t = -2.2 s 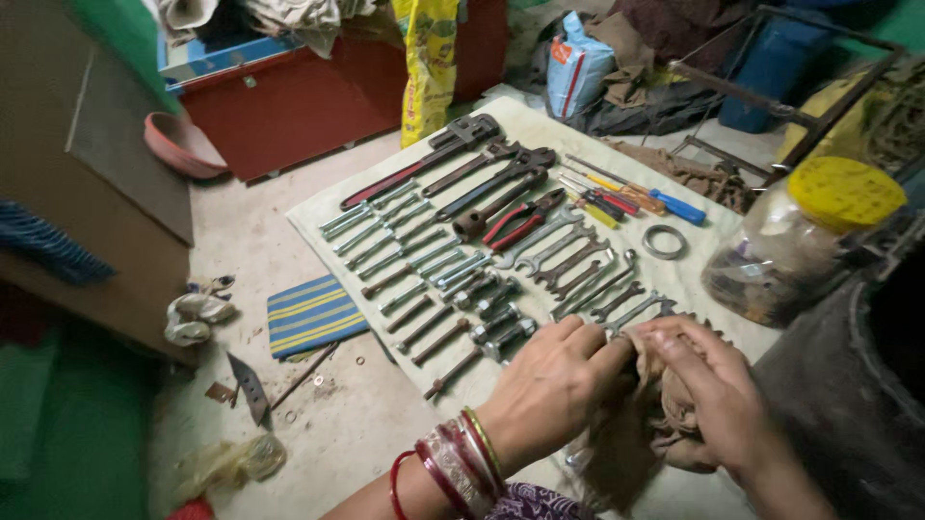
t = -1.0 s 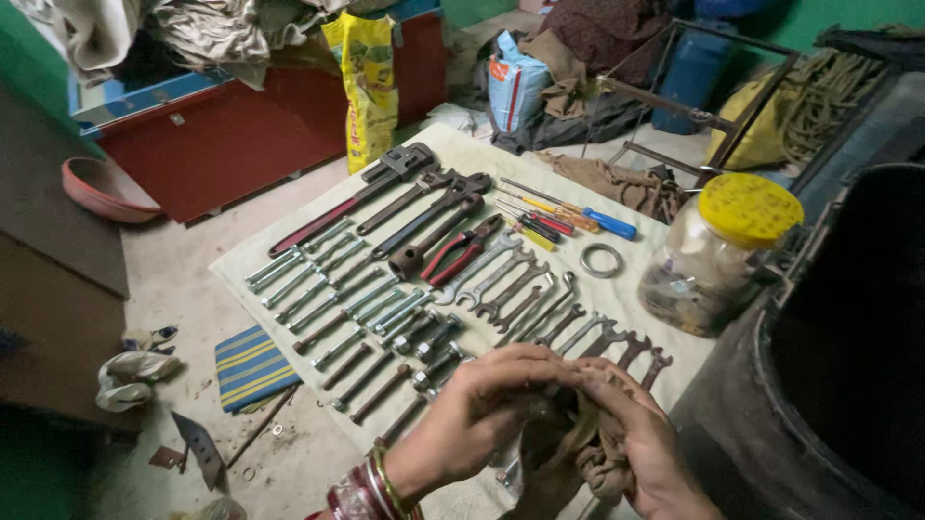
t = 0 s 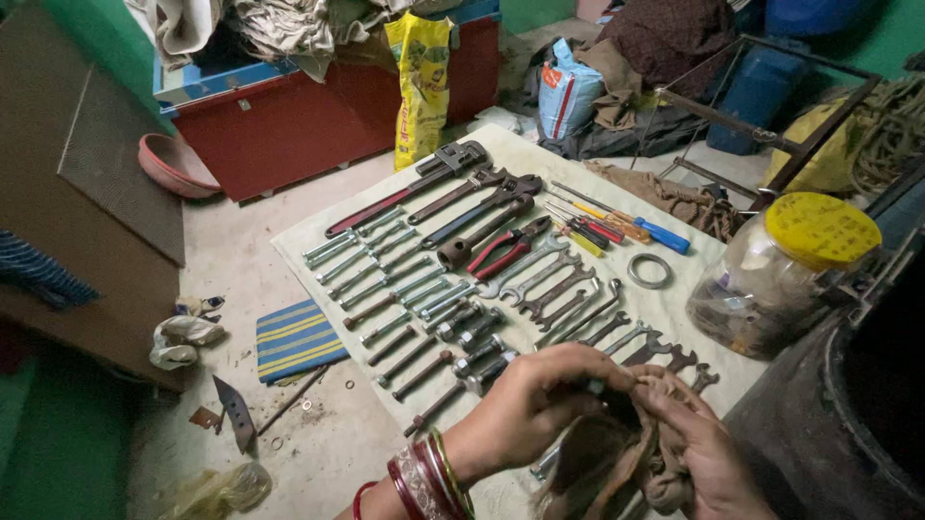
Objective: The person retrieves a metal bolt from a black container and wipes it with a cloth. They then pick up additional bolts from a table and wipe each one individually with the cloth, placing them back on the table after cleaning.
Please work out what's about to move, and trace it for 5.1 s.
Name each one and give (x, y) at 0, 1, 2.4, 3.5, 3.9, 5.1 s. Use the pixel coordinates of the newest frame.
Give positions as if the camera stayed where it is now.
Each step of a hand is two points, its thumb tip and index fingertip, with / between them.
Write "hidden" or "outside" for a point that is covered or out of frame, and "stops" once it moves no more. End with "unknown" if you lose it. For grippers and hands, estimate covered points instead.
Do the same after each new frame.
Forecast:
black bolt with silver nut: (600, 382) (595, 381) (609, 395) (562, 385) (569, 406) (583, 396)
brown cleaning cloth: (614, 462) (641, 411) (652, 447) (625, 414) (603, 415) (618, 419)
left hand: (593, 410)/(617, 384) (601, 399)/(607, 366) (592, 404)/(611, 373) (541, 356)/(572, 369) (557, 375)/(580, 388) (566, 374)/(591, 379)
right hand: (655, 386)/(635, 377) (620, 404)/(633, 365) (648, 415)/(637, 390) (616, 420)/(630, 366) (577, 400)/(589, 381) (592, 398)/(610, 389)

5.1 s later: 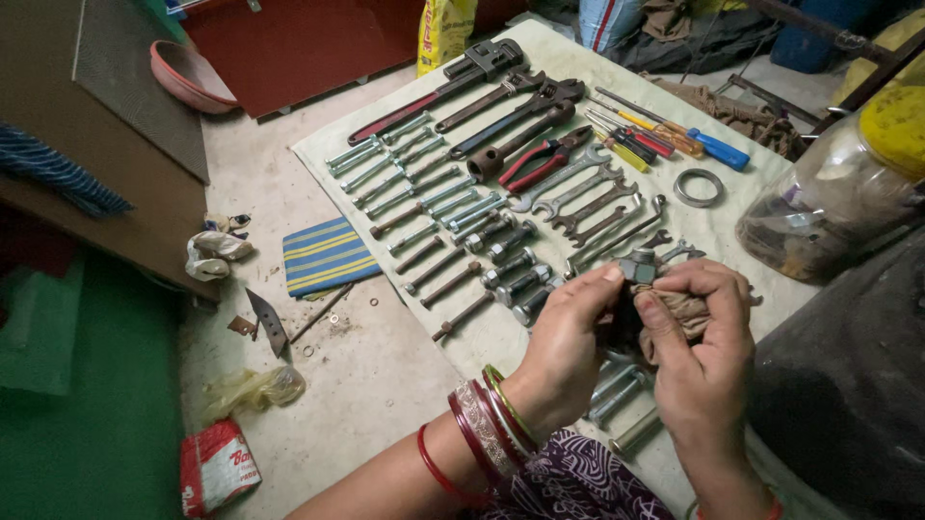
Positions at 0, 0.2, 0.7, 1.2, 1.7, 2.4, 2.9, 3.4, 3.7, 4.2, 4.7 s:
black bolt with silver nut: (630, 296) (622, 287) (620, 280) (617, 279) (602, 290) (609, 283) (616, 292) (614, 293) (616, 297) (617, 304) (634, 301)
brown cleaning cloth: (671, 318) (657, 338) (649, 339) (642, 349) (637, 356) (644, 339) (653, 338) (653, 339) (660, 326) (679, 325) (681, 323)
left hand: (613, 273)/(641, 278) (606, 260)/(632, 267) (604, 259)/(628, 264) (599, 255)/(626, 236) (583, 252)/(612, 255) (598, 249)/(629, 256) (601, 259)/(638, 263) (598, 260)/(641, 262) (607, 260)/(647, 265) (623, 266)/(642, 254) (630, 266)/(662, 259)
right hand: (643, 296)/(664, 287) (623, 328)/(632, 320) (619, 331)/(627, 317) (616, 329)/(624, 319) (626, 322)/(633, 305) (616, 325)/(621, 311) (618, 328)/(623, 310) (618, 334)/(622, 313) (630, 315)/(638, 298) (651, 302)/(667, 286) (651, 296)/(671, 281)

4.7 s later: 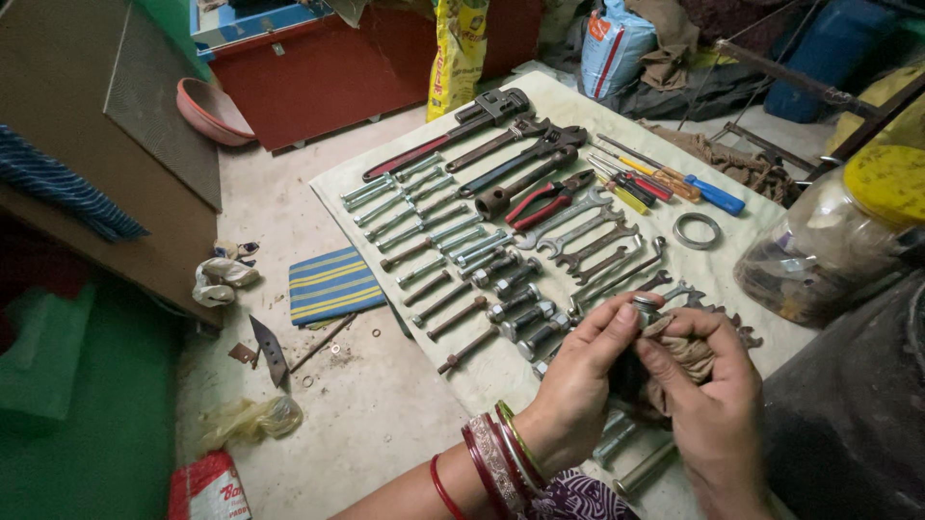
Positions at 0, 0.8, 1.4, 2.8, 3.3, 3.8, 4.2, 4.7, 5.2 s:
black bolt with silver nut: (632, 344) (628, 348) (623, 350) (553, 309) (560, 271) (537, 265) (569, 276) (561, 278) (531, 236)
brown cleaning cloth: (676, 367) (664, 380) (663, 372) (586, 291) (571, 286) (542, 256) (560, 319) (561, 354) (530, 238)
left hand: (627, 310)/(657, 305) (615, 307)/(651, 307) (610, 306)/(649, 310) (542, 281)/(570, 284) (542, 253)/(529, 257) (539, 214)/(551, 255) (547, 228)/(543, 252) (559, 274)/(537, 247) (512, 202)/(558, 211)
right hand: (648, 339)/(666, 325) (639, 357)/(654, 353) (631, 353)/(648, 352) (600, 306)/(613, 271) (591, 263)/(586, 269) (564, 255)/(573, 239) (605, 266)/(600, 269) (616, 271)/(595, 264) (556, 259)/(559, 228)

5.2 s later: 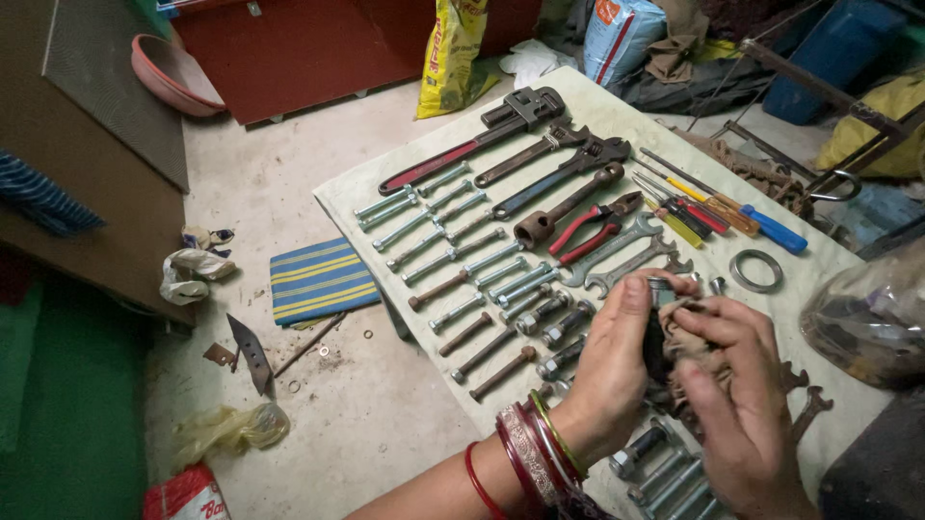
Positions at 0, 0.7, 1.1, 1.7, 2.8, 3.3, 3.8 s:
black bolt with silver nut: (656, 326) (655, 330) (627, 308) hidden hidden outside outside
brown cleaning cloth: (697, 361) (706, 373) (672, 399) (749, 497) outside stops
left hand: (628, 278)/(678, 289) (624, 264)/(697, 278) (594, 252)/(651, 269) (570, 426)/(569, 394) (732, 418)/(674, 311) (714, 356)/(633, 239) (688, 363)/(597, 247)
right hand: (693, 362)/(688, 317) (678, 345)/(677, 321) (658, 382)/(643, 357) (781, 422)/(747, 396) (730, 409)/(784, 315) (765, 361)/(815, 259) (757, 357)/(786, 256)

